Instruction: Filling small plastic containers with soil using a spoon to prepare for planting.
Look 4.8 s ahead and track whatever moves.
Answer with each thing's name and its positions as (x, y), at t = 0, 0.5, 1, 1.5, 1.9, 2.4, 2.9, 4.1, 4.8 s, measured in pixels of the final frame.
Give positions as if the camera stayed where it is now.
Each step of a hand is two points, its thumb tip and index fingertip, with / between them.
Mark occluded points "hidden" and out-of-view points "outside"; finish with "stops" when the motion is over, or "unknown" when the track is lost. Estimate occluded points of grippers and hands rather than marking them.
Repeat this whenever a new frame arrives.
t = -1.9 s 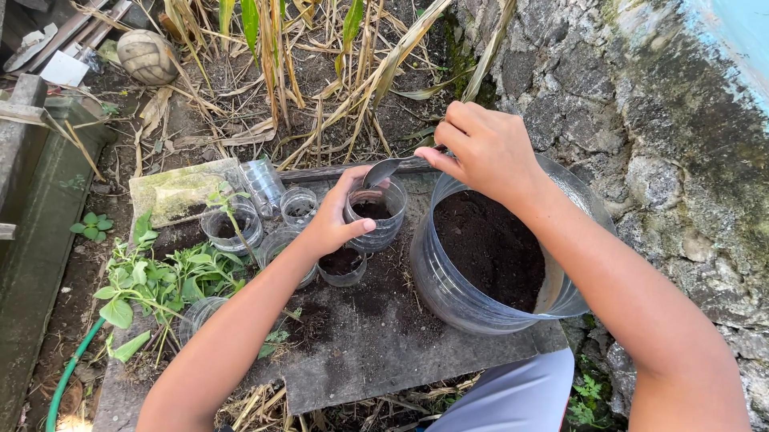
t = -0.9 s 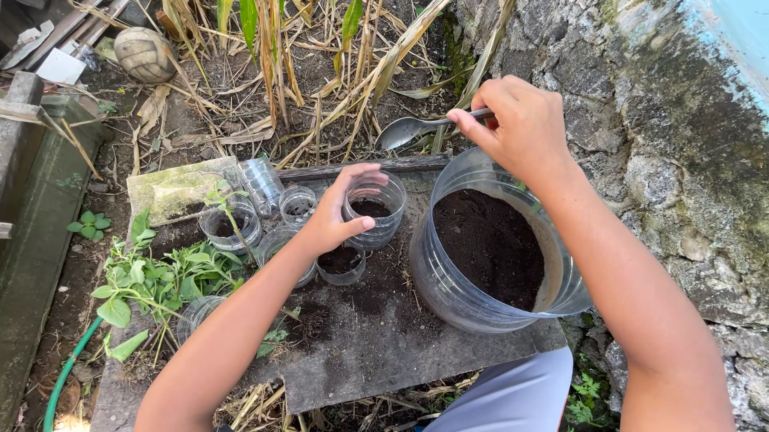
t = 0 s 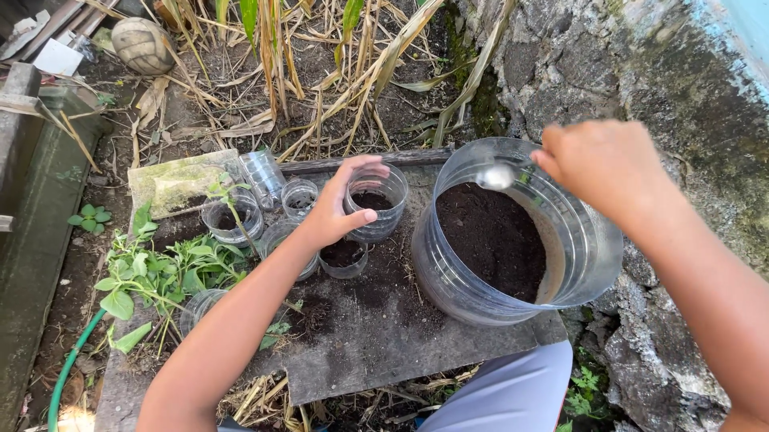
metal spoon: (514, 172) (518, 208) (521, 235) (518, 250) (478, 223) (485, 194) (528, 165) (521, 190) (523, 222)
right hand: (536, 160)/(568, 161) (538, 213)/(537, 216) (547, 238)/(546, 236) (522, 245)/(547, 244) (495, 206)/(529, 210) (499, 183)/(530, 184) (546, 160)/(586, 164) (554, 185)/(560, 189) (551, 211)/(551, 211)

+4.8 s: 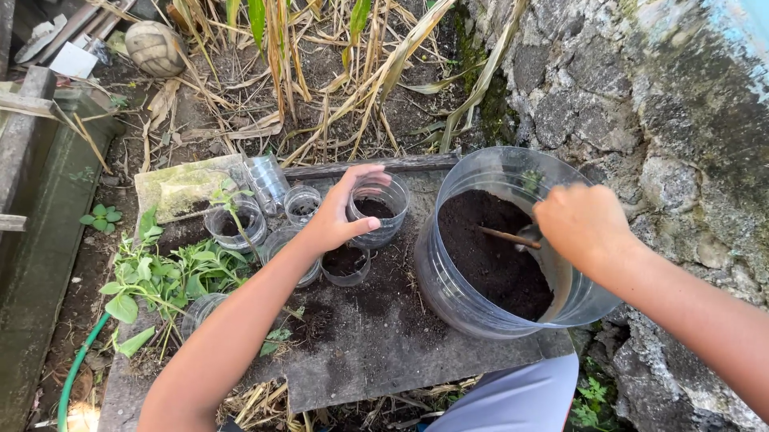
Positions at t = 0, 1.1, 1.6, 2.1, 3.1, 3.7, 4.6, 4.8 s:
metal spoon: (532, 232) hidden (491, 218) (493, 257) (500, 270) (523, 246) (527, 254) (514, 250)
right hand: (562, 221)/(562, 222) (526, 252)/(535, 242) (505, 224)/(524, 215) (494, 238)/(522, 238) (495, 256)/(512, 252) (528, 231)/(547, 225) (537, 261)/(544, 245) (518, 259)/(527, 243)

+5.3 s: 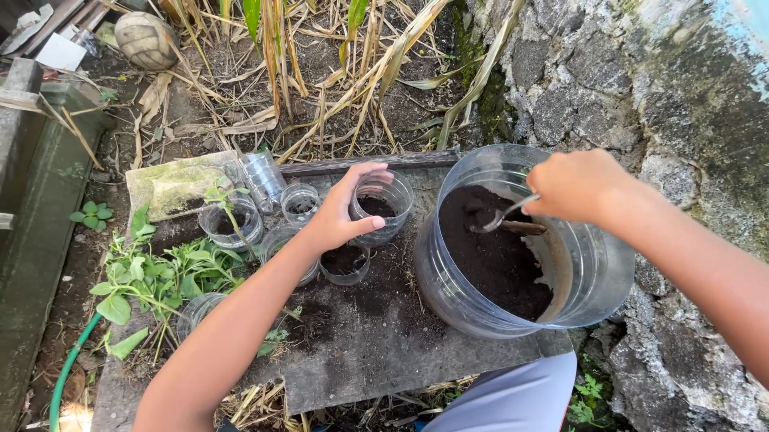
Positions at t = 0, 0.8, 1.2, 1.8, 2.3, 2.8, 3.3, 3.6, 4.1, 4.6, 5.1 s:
metal spoon: (506, 212) (523, 283) (508, 260) (536, 263) (508, 291) (506, 232) (531, 262) (516, 255) (520, 207) (500, 186) (502, 209)
right hand: (527, 212)/(550, 200) (532, 279)/(540, 266) (517, 260)/(545, 254) (550, 260)/(574, 246) (516, 289)/(542, 281) (526, 229)/(544, 235) (546, 259)/(563, 243) (531, 250)/(544, 243) (536, 201)/(571, 199) (513, 192)/(545, 194) (526, 209)/(546, 203)

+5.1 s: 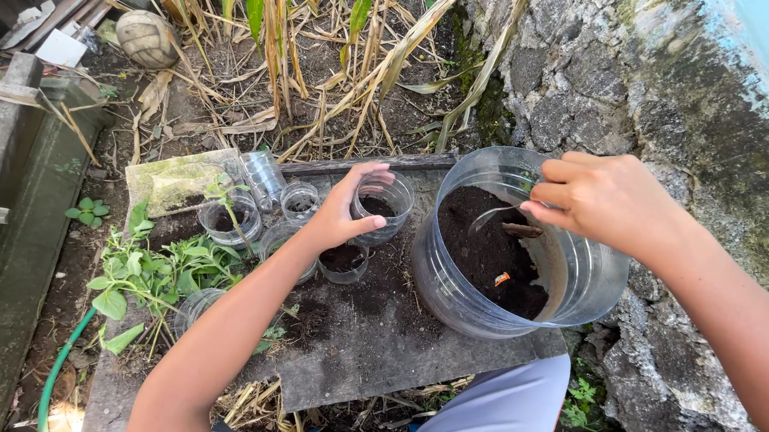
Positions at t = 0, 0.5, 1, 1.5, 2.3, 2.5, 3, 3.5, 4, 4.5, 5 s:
metal spoon: (501, 210) (504, 251) (506, 273) (504, 215) (492, 208) (495, 208) (508, 219) (508, 219) (504, 219) (498, 238) (493, 226)
right hand: (525, 211)/(545, 205) (517, 243)/(530, 232) (516, 255)/(528, 245) (525, 225)/(541, 213) (508, 211)/(511, 201) (514, 206)/(514, 185) (550, 146)/(496, 165) (532, 181)/(556, 189) (517, 227)/(519, 202) (513, 239)/(517, 227) (518, 237)/(521, 231)

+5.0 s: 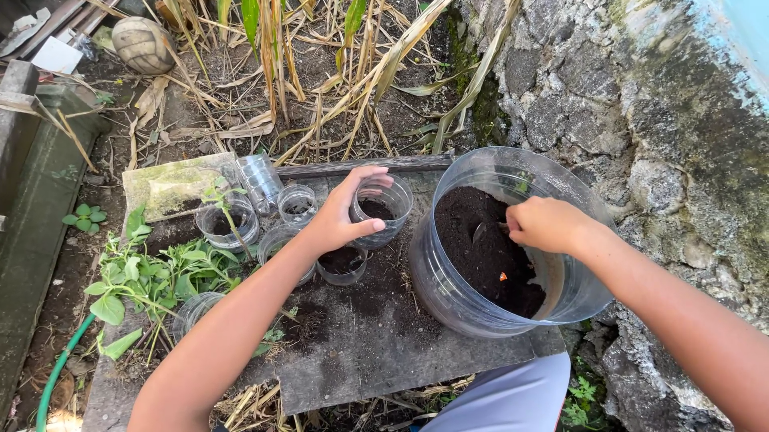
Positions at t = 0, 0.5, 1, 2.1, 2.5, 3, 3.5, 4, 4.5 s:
metal spoon: (490, 227) (486, 225) (482, 228) (492, 199) (486, 198) (467, 208) (469, 218) stops
right hand: (515, 238)/(517, 232) (495, 224)/(498, 217) (491, 230)/(491, 222) (504, 196)/(516, 191) (512, 192)/(514, 194) (488, 203)/(492, 202) (492, 210)/(493, 209) (485, 215)/(490, 214) (484, 225)/(489, 212)

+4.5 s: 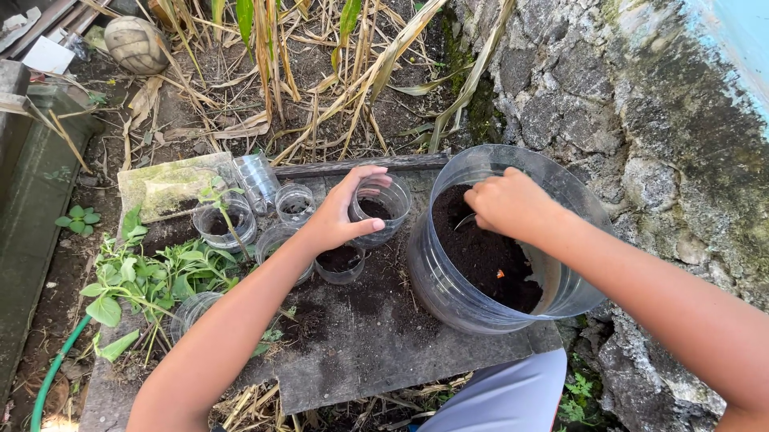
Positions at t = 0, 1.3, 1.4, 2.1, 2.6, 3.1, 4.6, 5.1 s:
metal spoon: (469, 218) (483, 217) (484, 216) (524, 192) (514, 197) (518, 243) (498, 206) (497, 200)
right hand: (480, 220)/(485, 207) (509, 221)/(517, 211) (510, 221)/(516, 208) (541, 188)/(552, 180) (536, 191)/(548, 182) (536, 230)/(540, 233) (504, 205)/(511, 198) (505, 195)/(513, 186)

